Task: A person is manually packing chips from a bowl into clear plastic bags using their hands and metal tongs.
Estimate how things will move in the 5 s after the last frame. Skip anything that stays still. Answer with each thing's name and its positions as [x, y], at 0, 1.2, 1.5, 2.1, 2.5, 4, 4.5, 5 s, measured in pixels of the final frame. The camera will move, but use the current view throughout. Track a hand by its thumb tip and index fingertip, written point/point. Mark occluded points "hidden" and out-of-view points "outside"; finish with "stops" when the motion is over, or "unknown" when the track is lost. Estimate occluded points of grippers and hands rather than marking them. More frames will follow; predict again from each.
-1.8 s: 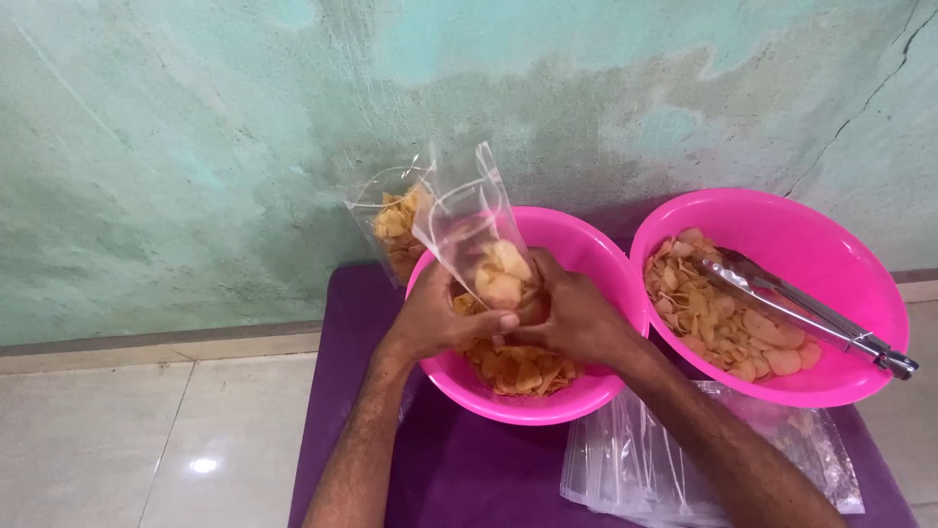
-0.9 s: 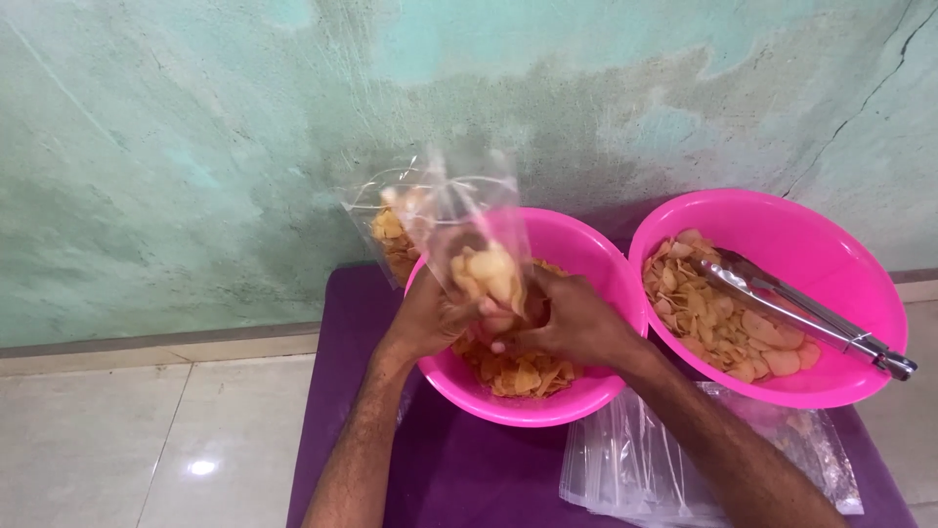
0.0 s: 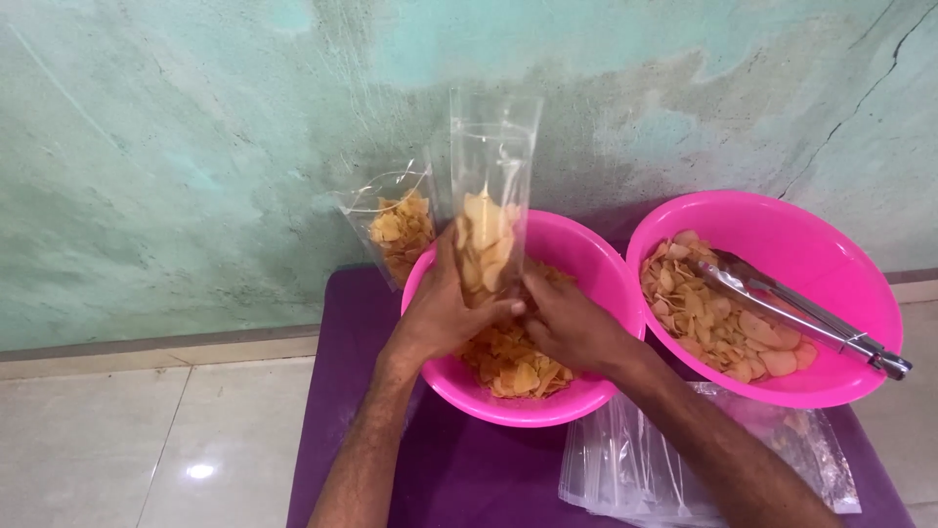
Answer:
clear plastic bag of chips: [490, 205] [540, 267] [540, 264] [547, 259] [556, 261] [548, 276] [545, 259] [555, 243]
left hand: [534, 310]/[463, 210] [521, 357]/[517, 295] [519, 360]/[517, 295] [529, 359]/[531, 288] [524, 357]/[529, 282] [509, 347]/[515, 279] [515, 340]/[510, 276] [524, 347]/[523, 273]
right hand: [519, 318]/[501, 274] [512, 333]/[515, 248] [526, 314]/[536, 283] [526, 309]/[534, 229] [530, 284]/[542, 236] [549, 265]/[561, 229] [505, 337]/[524, 280] [518, 320]/[533, 265]

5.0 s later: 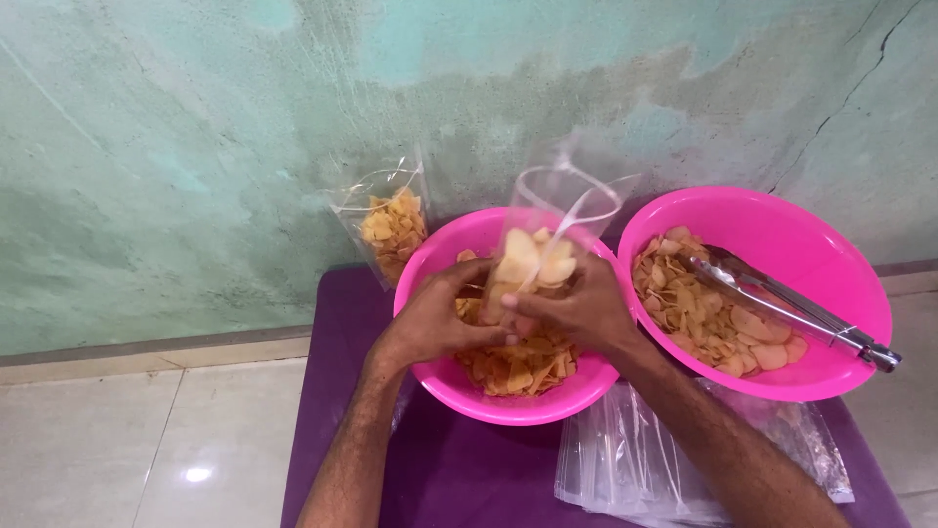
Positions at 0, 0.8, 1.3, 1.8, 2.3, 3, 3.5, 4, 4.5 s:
clear plastic bag of chips: [545, 241] [547, 221] [549, 220] [549, 220] [563, 215] [563, 245] [525, 280] [533, 301] [534, 294]
left hand: [515, 346]/[514, 271] [513, 336]/[506, 273] [514, 346]/[510, 283] [505, 342]/[496, 310] [508, 344]/[499, 311] [516, 350]/[506, 303] [517, 366]/[512, 282] [507, 364]/[504, 320] [509, 342]/[507, 288]
right hand: [509, 319]/[523, 263] [502, 327]/[511, 266] [514, 308]/[528, 240] [521, 297]/[532, 243] [532, 267]/[543, 235] [544, 274]/[550, 234] [495, 327]/[503, 262] [517, 319]/[527, 265] [564, 246]/[557, 252]

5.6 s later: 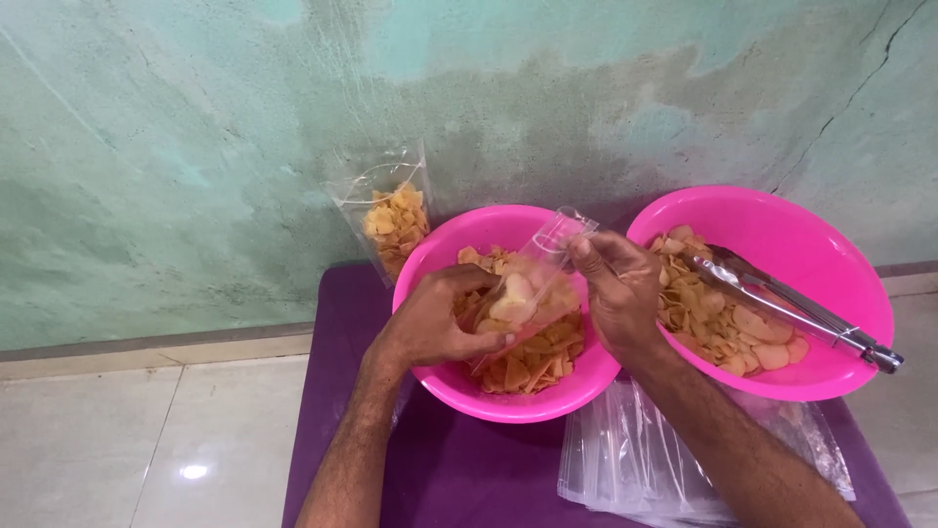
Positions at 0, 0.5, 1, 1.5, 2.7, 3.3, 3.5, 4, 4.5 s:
clear plastic bag of chips: [531, 293] [522, 276] [485, 235] [485, 234] [451, 217] [424, 212] [424, 213] [431, 216] [435, 219]
left hand: [507, 345]/[506, 295] [501, 330]/[496, 289] [502, 305]/[479, 279] [506, 323]/[490, 261] [489, 326]/[462, 234] [489, 312]/[458, 239] [488, 312]/[459, 239] [491, 322]/[471, 246] [498, 324]/[478, 247]
right hand: [577, 240]/[569, 245] [544, 271]/[549, 210] [483, 350]/[489, 267] [486, 344]/[490, 275] [492, 323]/[495, 240] [499, 321]/[501, 239] [490, 330]/[497, 234] stops

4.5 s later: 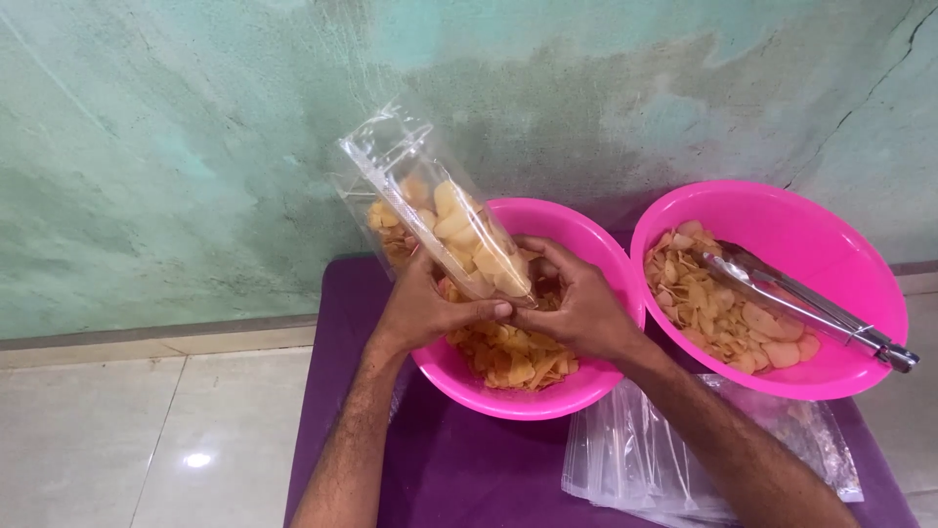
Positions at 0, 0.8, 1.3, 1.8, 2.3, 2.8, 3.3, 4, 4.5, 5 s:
clear plastic bag of chips: [443, 211] [468, 236] [481, 264] [482, 282] [479, 288] [475, 295] [488, 265] [472, 224] [460, 213] [457, 222]
left hand: [505, 318]/[485, 240] [496, 327]/[478, 246] [503, 309]/[484, 257] [489, 284]/[479, 248] [461, 257]/[458, 245] [455, 252]/[456, 246] [508, 316]/[491, 265] [508, 335]/[489, 255] [496, 301]/[480, 242] [484, 291]/[470, 246]
right hand: [501, 321]/[504, 234] [492, 337]/[492, 269] [497, 347]/[497, 269] [494, 346]/[490, 283] [492, 351]/[489, 297] [492, 358]/[489, 304] [502, 339]/[503, 274] [496, 330]/[500, 271] [494, 336]/[495, 291] [486, 342]/[486, 285]

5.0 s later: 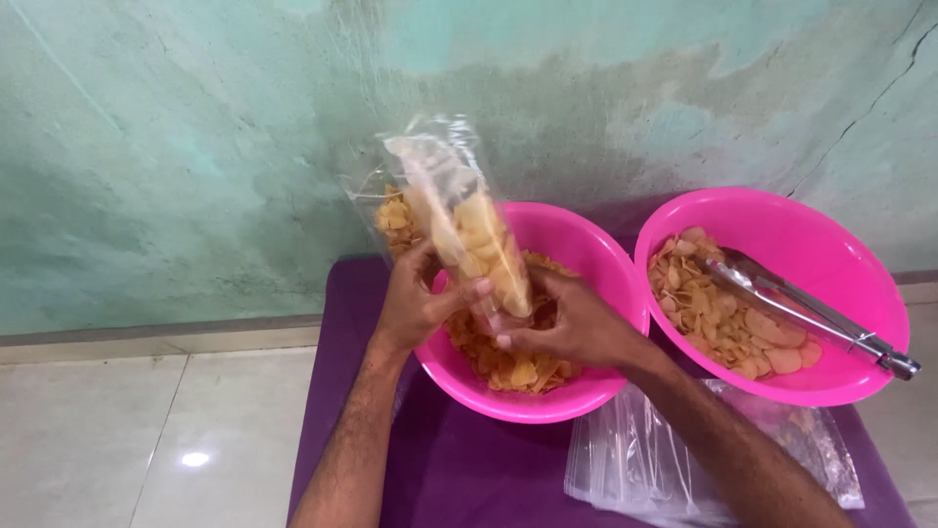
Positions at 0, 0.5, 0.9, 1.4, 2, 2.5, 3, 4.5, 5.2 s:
clear plastic bag of chips: [463, 223] [487, 266] [484, 280] [478, 293] [507, 225] [483, 231] [461, 224] [440, 214] [475, 231]
left hand: [490, 291]/[475, 247] [505, 293]/[490, 262] [487, 267]/[477, 239] [447, 239]/[449, 235] [516, 324]/[498, 229] [506, 303]/[494, 258] [492, 282]/[477, 240] [499, 323]/[483, 243] [508, 331]/[494, 258]
right hand: [492, 342]/[491, 286] [495, 364]/[505, 317] [498, 366]/[505, 313] [494, 380]/[513, 339] [498, 332]/[515, 286] [487, 353]/[489, 258] [493, 348]/[498, 244] [503, 307]/[505, 288] [522, 313]/[510, 284]

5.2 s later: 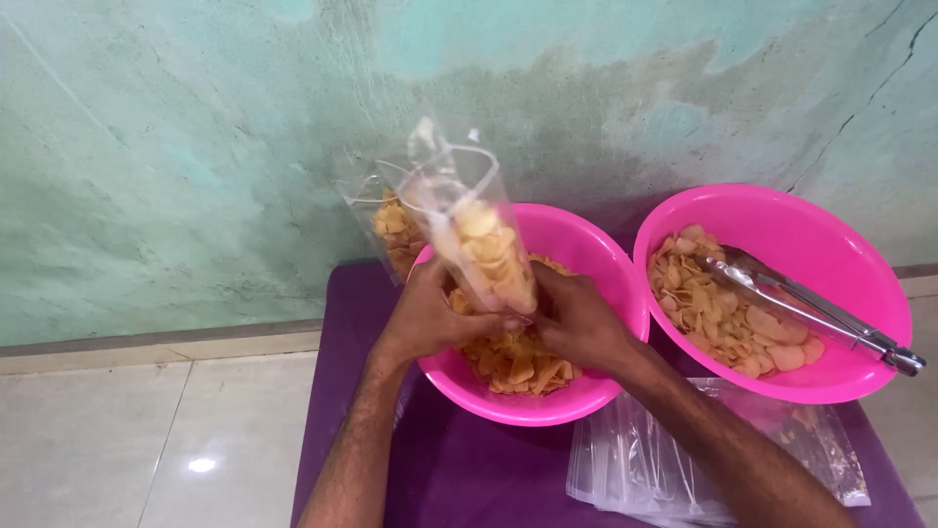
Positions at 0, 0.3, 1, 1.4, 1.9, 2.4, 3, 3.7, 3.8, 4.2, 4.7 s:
clear plastic bag of chips: [472, 235] [513, 258] [577, 245] [571, 248] [552, 260] [536, 289] [525, 266] [536, 285] [529, 289] [530, 274] [533, 273]
metal tongs: [809, 305] [809, 305] [809, 305] [809, 305] [809, 305] [809, 305] [805, 299] [851, 223] [842, 225] [854, 242] [688, 269]
left hand: [506, 334]/[492, 261] [508, 312]/[501, 244] [510, 332]/[513, 256] [521, 352]/[518, 262] [518, 341]/[516, 269] [546, 342]/[538, 265] [516, 314]/[506, 246] [489, 312]/[505, 252] [476, 304]/[497, 249] [472, 291]/[490, 242] [482, 293]/[495, 243]
right hand: [520, 315]/[508, 286] [491, 354]/[489, 264] [546, 278]/[567, 223] [590, 235]/[573, 214] [548, 280]/[544, 236] [522, 337]/[531, 245] [787, 302]/[783, 257] [829, 251]/[786, 212] [822, 246]/[778, 219] [800, 253]/[777, 222] [654, 282]/[630, 241]

